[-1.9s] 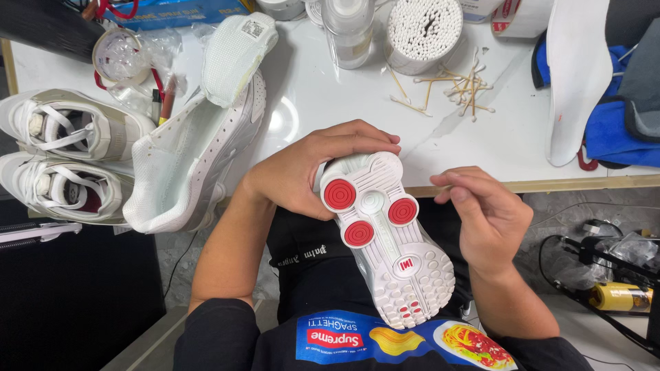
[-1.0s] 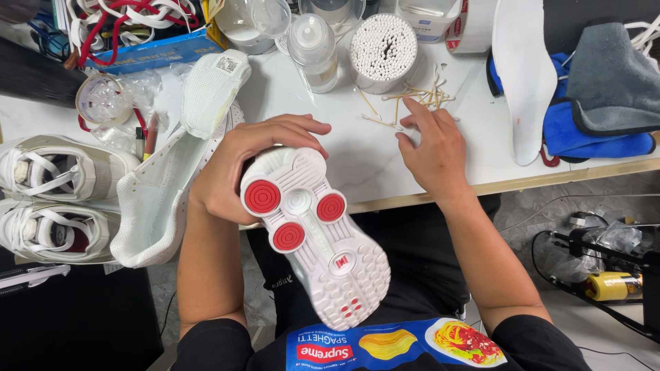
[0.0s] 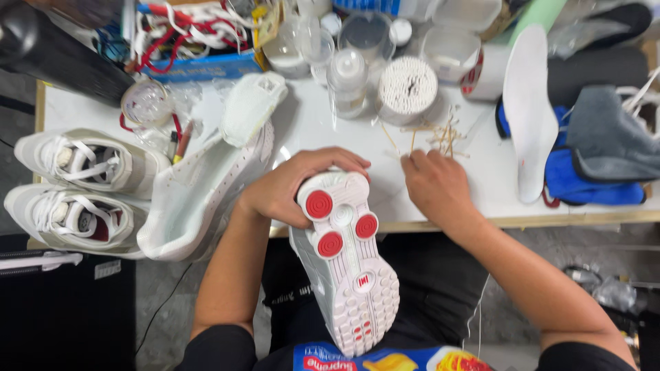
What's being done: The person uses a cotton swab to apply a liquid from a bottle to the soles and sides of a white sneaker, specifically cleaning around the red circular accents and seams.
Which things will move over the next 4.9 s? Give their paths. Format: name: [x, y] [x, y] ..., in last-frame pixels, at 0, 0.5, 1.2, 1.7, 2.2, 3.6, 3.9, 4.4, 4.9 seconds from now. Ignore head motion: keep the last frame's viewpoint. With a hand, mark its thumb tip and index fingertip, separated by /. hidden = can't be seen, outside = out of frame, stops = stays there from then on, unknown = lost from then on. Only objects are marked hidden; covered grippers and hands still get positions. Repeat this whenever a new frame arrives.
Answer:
white sneaker with red sole circles: [344, 258] [340, 260] [328, 262] [326, 255] [324, 248] [325, 252] [323, 253] [322, 261] [321, 264]
wooden cotton swab: [417, 140] [434, 128] [376, 52] [361, 50] [354, 52] hidden hidden [370, 55] [375, 49]
left hand: [313, 229]/[359, 176] [309, 233]/[356, 177] [300, 237]/[343, 180] [299, 237]/[342, 176] [300, 231]/[341, 171] [295, 232]/[337, 173] [296, 233]/[337, 174] [288, 238]/[339, 178] [289, 244]/[338, 178]
right hand: [413, 175]/[408, 163] [418, 137]/[421, 128] [361, 52]/[363, 51] [349, 52]/[348, 45] [345, 48]/[342, 44] [343, 51]/[348, 40] [349, 49]/[348, 45] [370, 55]/[379, 55] [365, 53]/[370, 54]

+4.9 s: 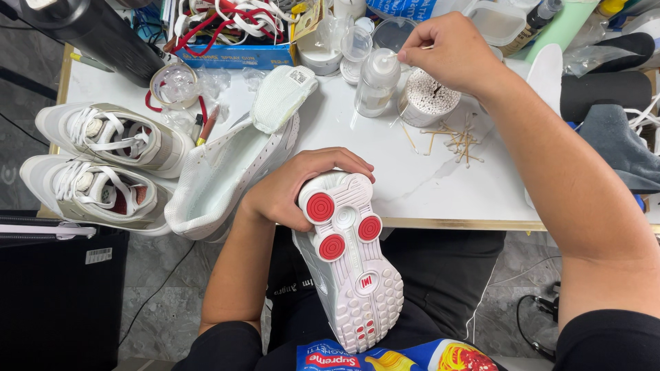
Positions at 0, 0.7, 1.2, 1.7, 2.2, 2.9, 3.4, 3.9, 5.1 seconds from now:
white sneaker with red sole circles: [349, 259] [350, 258] [368, 260] [375, 266] [376, 266] [374, 268] [378, 270] [373, 264] [370, 265]
wooden cotton swab: [406, 53] [429, 56] [432, 229] [422, 241] [431, 250] [409, 253] [411, 255] [442, 235] [422, 256]
left hand: [317, 235]/[371, 174] [321, 235]/[364, 179] [333, 249]/[386, 201] [343, 261]/[390, 207] [339, 259]/[388, 206] [340, 262]/[398, 203] [349, 266]/[399, 208] [349, 259]/[394, 200] [366, 259]/[404, 196]
right hand: [400, 55]/[403, 56] [416, 57]/[416, 48] [414, 220]/[420, 217] [409, 217]/[415, 219] [406, 219]/[411, 219] [396, 231]/[400, 227] [399, 236]/[403, 231] [422, 223]/[429, 218] [400, 239]/[401, 229]

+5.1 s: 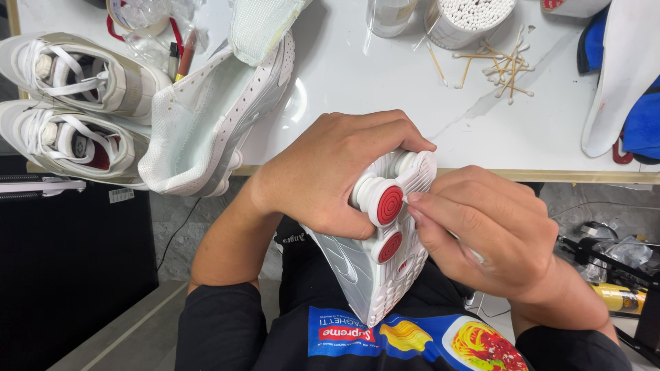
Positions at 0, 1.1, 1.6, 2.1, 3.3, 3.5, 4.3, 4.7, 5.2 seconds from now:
white sneaker with red sole circles: [376, 235] [381, 229] [384, 233] [387, 235] [390, 236] [391, 234] [395, 236] [398, 236] [405, 239]
wooden cotton swab: [441, 228] [448, 225] [452, 232] [461, 232] [468, 235] [466, 227] [466, 242] [463, 240] [473, 244]
left hand: [373, 227]/[424, 150] [385, 222]/[420, 147] [387, 228]/[420, 150] [389, 233]/[420, 152] [404, 232]/[414, 148] [403, 225]/[410, 146] [391, 238]/[419, 155] [394, 233]/[428, 149] [399, 244]/[435, 154]
right hand: [416, 204]/[417, 194] [416, 205]/[422, 200] [419, 208]/[428, 203] [422, 222]/[429, 214] [428, 231]/[435, 223] [425, 220]/[430, 215] [424, 227]/[432, 218] [424, 217]/[433, 213] [428, 230]/[446, 218]

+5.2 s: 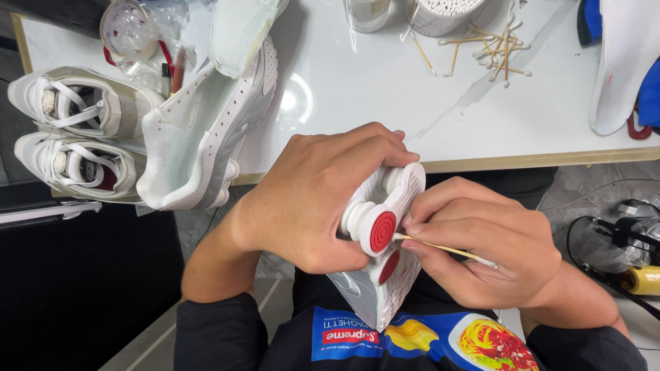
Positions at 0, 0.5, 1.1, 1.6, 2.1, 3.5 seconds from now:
white sneaker with red sole circles: [378, 247] [376, 248] [359, 254] [359, 250] [357, 251] [365, 241]
wooden cotton swab: [447, 249] [439, 253] [430, 236] [423, 246] [430, 233] [488, 182]
left hand: [376, 252]/[402, 160] [373, 252]/[401, 159] [363, 234]/[393, 153] [361, 228]/[384, 149] [361, 231]/[387, 151] [355, 220]/[384, 140]
right hand: [403, 237]/[416, 225] [404, 226]/[417, 222] [398, 210]/[408, 201] [393, 230]/[402, 218] [397, 234]/[400, 222] [466, 159]/[466, 159]

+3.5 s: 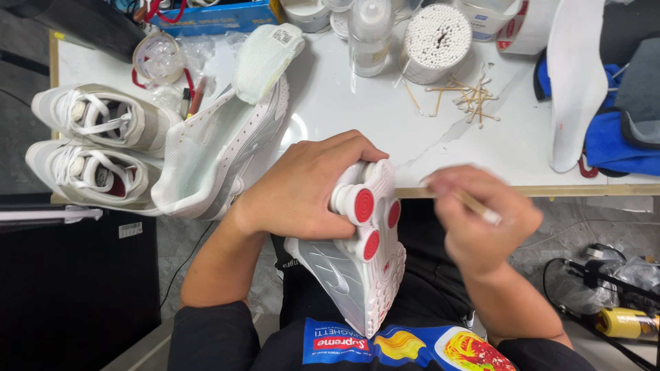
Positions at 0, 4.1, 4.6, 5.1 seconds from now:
white sneaker with red sole circles: [359, 247] [321, 233] [331, 248] [332, 253]
wooden cotton swab: [464, 200] hidden [348, 216] [347, 218]
left hand: [350, 228]/[377, 159] [301, 215]/[331, 147] [314, 240]/[344, 166] [320, 245]/[351, 169]
right hand: [445, 180]/[445, 180] [381, 15]/[384, 6] [353, 212]/[358, 209] [345, 215]/[360, 214]

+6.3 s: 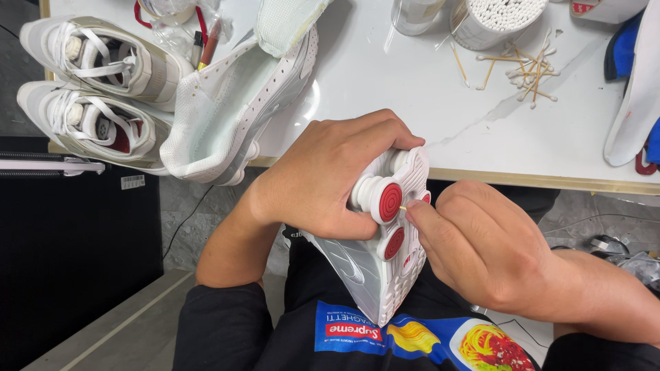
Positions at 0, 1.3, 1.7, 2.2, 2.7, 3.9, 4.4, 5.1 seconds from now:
white sneaker with red sole circles: [379, 235] [390, 241] [396, 243] [410, 249] [408, 249] [395, 246] [393, 239] [404, 244]
wooden cotton swab: [404, 208] [423, 218] [420, 216] [440, 221] [424, 225] [416, 214] [416, 224] [467, 241]
left hand: [376, 222]/[411, 143] [391, 231]/[422, 151] [381, 234]/[425, 160] [371, 251]/[435, 177] [376, 250]/[440, 176] [381, 240]/[428, 161] [395, 231]/[427, 150] [381, 248]/[439, 161]
right hand: [431, 213]/[419, 200] [429, 220]/[438, 216] [438, 215]/[442, 204] [440, 219]/[453, 214] [436, 226]/[448, 214] [427, 219]/[434, 207] [414, 231]/[422, 219] [448, 240]/[447, 236]

